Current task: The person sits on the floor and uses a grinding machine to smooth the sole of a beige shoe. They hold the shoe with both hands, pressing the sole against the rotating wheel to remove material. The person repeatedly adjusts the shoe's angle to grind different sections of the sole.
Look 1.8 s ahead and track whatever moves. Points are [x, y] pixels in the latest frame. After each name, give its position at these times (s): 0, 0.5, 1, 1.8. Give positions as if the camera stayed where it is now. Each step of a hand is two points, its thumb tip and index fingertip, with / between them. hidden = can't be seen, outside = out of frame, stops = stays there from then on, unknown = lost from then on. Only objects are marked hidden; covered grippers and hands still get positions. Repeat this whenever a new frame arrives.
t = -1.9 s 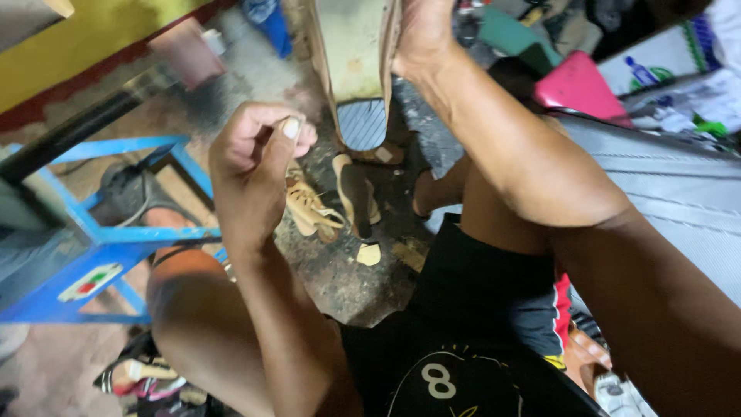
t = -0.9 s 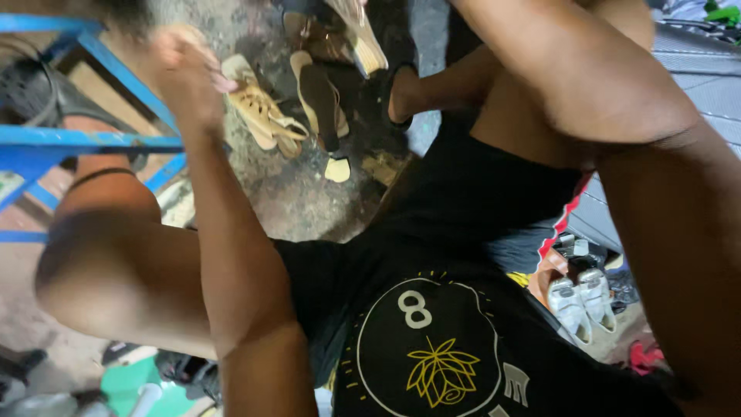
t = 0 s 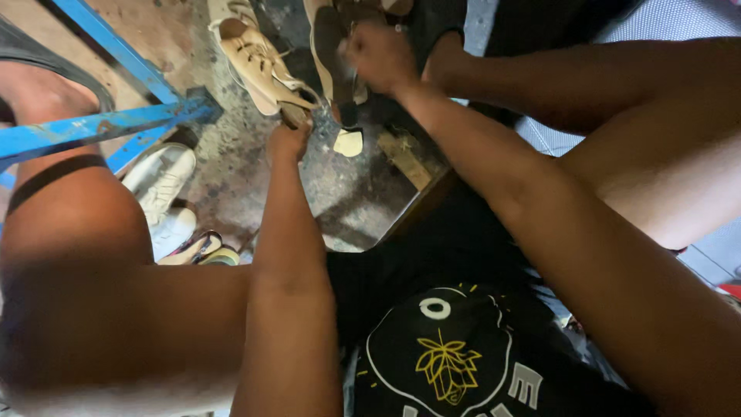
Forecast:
beige block-heel shoe with dark sole: [331, 58] [330, 56] [342, 53] [402, 110]
left hand: [309, 126]/[294, 134] [304, 119]/[294, 128] [297, 56]/[316, 63] [385, 161]/[333, 101]
right hand: [341, 57]/[355, 47] [344, 120]/[343, 89] [389, 102]/[378, 57] [370, 21]/outside

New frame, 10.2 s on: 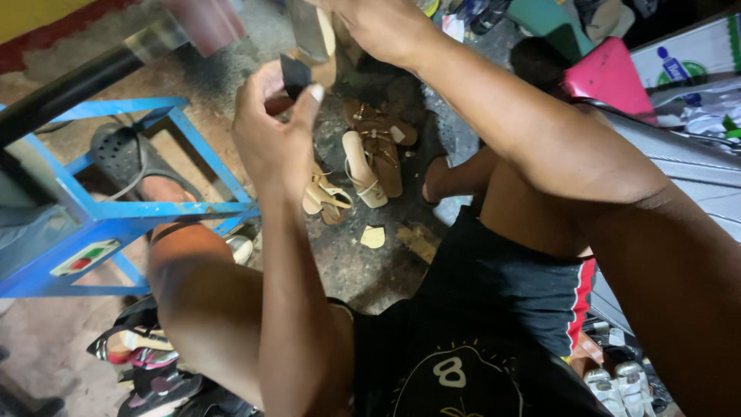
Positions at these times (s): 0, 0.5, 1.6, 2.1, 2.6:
beige block-heel shoe with dark sole: [313, 41] [266, 23] [264, 28] [258, 26] [260, 32]
left hand: [316, 89]/[288, 64] [264, 61]/[246, 41] [259, 74]/[236, 51] [250, 57]/[241, 46] [254, 67]/[235, 49]
right hand: outside/[330, 12] outside unknown

